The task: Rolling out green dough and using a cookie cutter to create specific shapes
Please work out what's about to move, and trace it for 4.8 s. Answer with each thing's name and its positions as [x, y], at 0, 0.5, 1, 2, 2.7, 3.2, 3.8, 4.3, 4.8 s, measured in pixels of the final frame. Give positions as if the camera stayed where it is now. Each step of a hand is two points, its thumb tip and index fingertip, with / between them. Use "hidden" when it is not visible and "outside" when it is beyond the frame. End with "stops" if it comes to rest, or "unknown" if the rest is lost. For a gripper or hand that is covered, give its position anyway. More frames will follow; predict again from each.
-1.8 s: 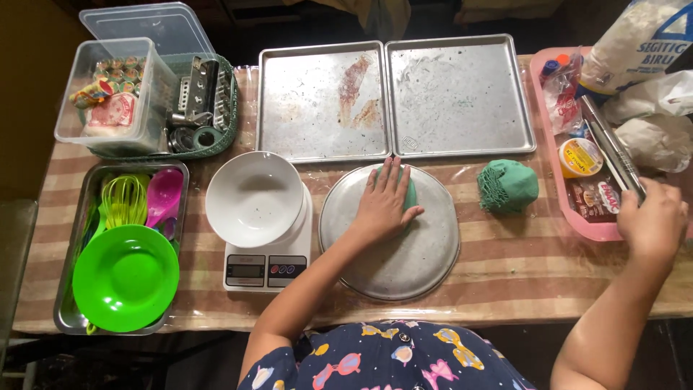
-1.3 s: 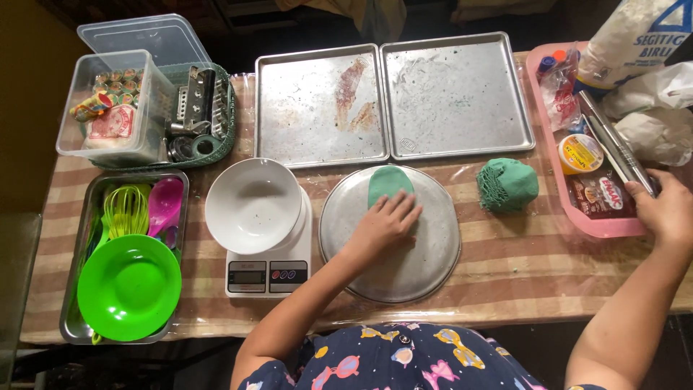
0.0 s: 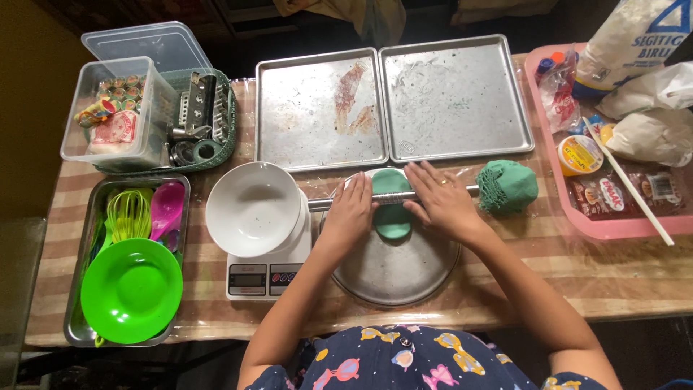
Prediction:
steel rolling pin: [393, 198] [392, 189] [393, 189] [393, 193] [393, 178] [393, 188] [393, 201] [394, 216] [417, 191]
left hand: [377, 204]/[369, 179] [382, 181]/[365, 178] [381, 186]/[371, 167] [393, 191]/[374, 159] [380, 148]/[375, 127] [379, 173]/[371, 148] [382, 205]/[369, 174] [363, 228]/[374, 207] [373, 199]/[385, 174]
right hand: [405, 205]/[405, 172] [402, 179]/[405, 174] [404, 182]/[406, 168] [400, 195]/[400, 160] [394, 158]/[399, 130] [397, 180]/[402, 150] [404, 208]/[406, 173] [428, 228]/[415, 205] [466, 222]/[465, 204]

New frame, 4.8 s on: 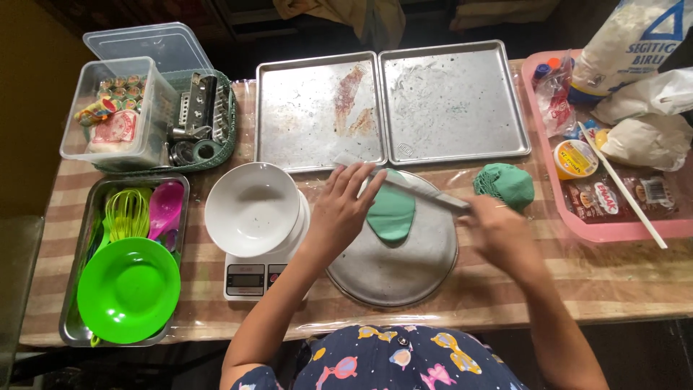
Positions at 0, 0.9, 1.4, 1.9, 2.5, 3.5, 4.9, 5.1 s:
steel rolling pin: [417, 190] [618, 158] [629, 172] [629, 172] [618, 163] [612, 128] [394, 185] [394, 189]
flat oval of green dough: [391, 206] [393, 203] [392, 206] [396, 181] [386, 195] [385, 202] [389, 205] [389, 205]
left hand: [373, 197]/[385, 172] [386, 184]/[381, 162] [392, 183]/[395, 169] [393, 190]/[400, 175] [409, 257]/[411, 213] [395, 233]/[389, 242] [359, 176]/[352, 160] [361, 184]/[352, 166]
right hand: [465, 221]/[464, 203] [636, 193]/[653, 187] [435, 180]/[426, 159] [401, 189]/[399, 172] [611, 165]/[624, 147] [626, 178]/[640, 169] [428, 169]/[418, 153] [429, 177]/[417, 160]

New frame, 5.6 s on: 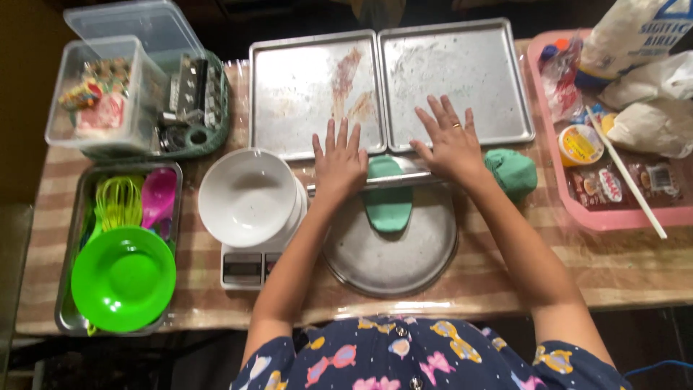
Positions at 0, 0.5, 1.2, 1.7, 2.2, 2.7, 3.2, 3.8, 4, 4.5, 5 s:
steel rolling pin: [392, 181] [395, 197] [394, 211] [396, 225] [395, 228] [394, 211] [392, 201] [394, 199] [394, 191] [392, 198] [393, 162]
left hand: [364, 153]/[358, 128] [373, 183]/[362, 155] [372, 174]/[366, 146] [377, 207]/[374, 173] [373, 208]/[369, 172] [376, 174]/[355, 146] [368, 149]/[356, 126] [373, 173]/[375, 154] [368, 158]/[368, 150] [376, 179]/[364, 169] [372, 141]/[358, 155]
right hand: [412, 144]/[417, 112] [415, 173]/[420, 142] [413, 171]/[418, 141] [418, 201]/[420, 168] [417, 201]/[418, 166] [404, 191]/[412, 157] [407, 167]/[410, 145] [417, 165]/[414, 152] [408, 158]/[409, 148] [407, 183]/[416, 172] [407, 147]/[424, 153]

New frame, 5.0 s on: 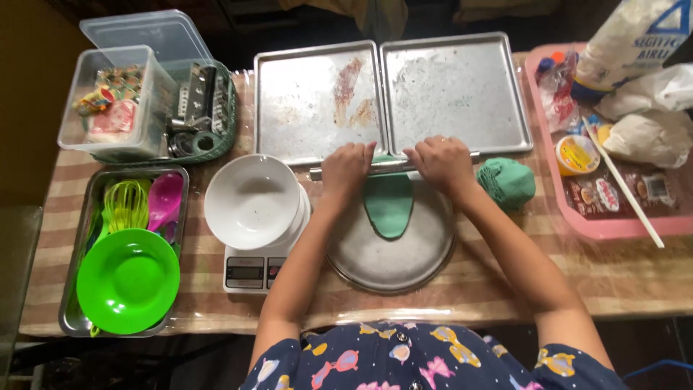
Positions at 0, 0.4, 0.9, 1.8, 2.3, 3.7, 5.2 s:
steel rolling pin: [393, 166] [393, 166] [393, 179] [391, 190] [393, 201] [386, 182] [389, 196]
left hand: [374, 147]/[360, 160] [354, 136]/[350, 118] [356, 167]/[360, 137] [357, 165]/[356, 136] [359, 185]/[361, 154] [368, 149]/[360, 130] [369, 178]/[367, 153]
right hand: [408, 153]/[424, 159] [416, 128]/[424, 109] [413, 158]/[415, 130] [409, 155]/[415, 126] [412, 178]/[414, 148] [392, 167]/[394, 138] [399, 192]/[403, 154]

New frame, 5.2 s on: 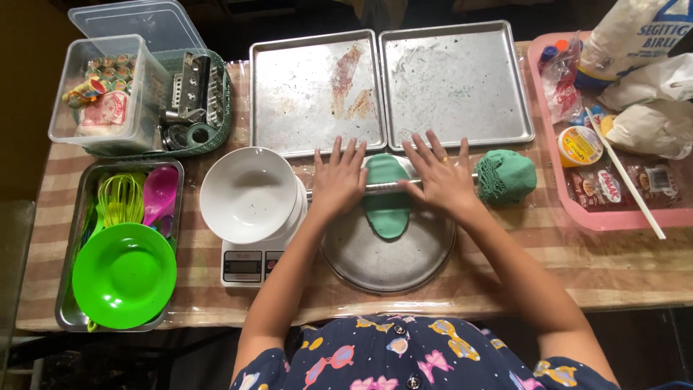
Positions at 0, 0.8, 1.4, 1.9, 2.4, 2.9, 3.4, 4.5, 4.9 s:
steel rolling pin: [389, 187] [395, 192] [395, 215] [514, 166] [633, 153] stops
left hand: [368, 169]/[366, 143] [368, 178]/[363, 151] [355, 216]/[362, 197] [415, 174]/[420, 147] [373, 170]/[376, 149] [379, 165]/[378, 144] [386, 167]/[386, 153] [371, 233]/[377, 233] [350, 232]/[360, 229]
right hand: [399, 183]/[403, 144] [418, 167]/[421, 138] [435, 227]/[429, 199] [533, 211]/[530, 191] [636, 183]/[649, 179] [496, 156]/[490, 142] [393, 170]/[392, 159] [403, 240]/[400, 232] [378, 259]/[365, 228]

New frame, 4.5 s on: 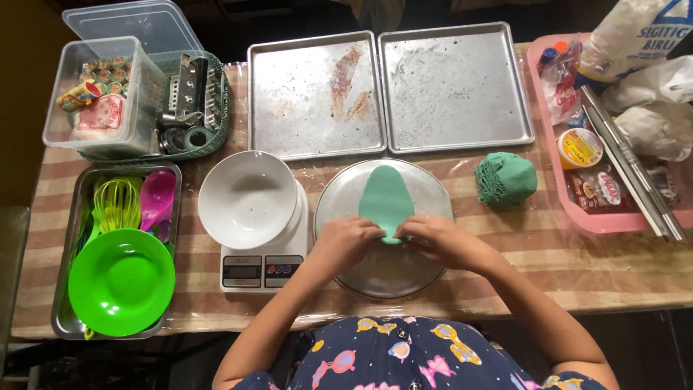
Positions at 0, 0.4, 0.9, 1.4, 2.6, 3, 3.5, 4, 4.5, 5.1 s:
flat oval of green dough: [387, 204] [385, 206] [371, 219] stops
rectangular metal cutter with black strip: [193, 86] [193, 86] [194, 84] [164, 28] [387, 214] stops
left hand: [373, 240]/[378, 240] [351, 239]/[361, 236] [198, 101]/[191, 94] [157, 60]/[162, 48] [389, 231]/[383, 216] [392, 231]/[386, 216] [368, 175]/[374, 150] [356, 161]/[360, 163] stops
right hand: [405, 248]/[402, 239] [379, 266]/[366, 235] [378, 267]/[361, 244] [378, 268]/[360, 240] [398, 207]/[397, 183] [399, 207]/[394, 183] [423, 166]/[414, 151] [415, 160]/[407, 154] [414, 157]/[410, 157] [422, 163]/[415, 162]

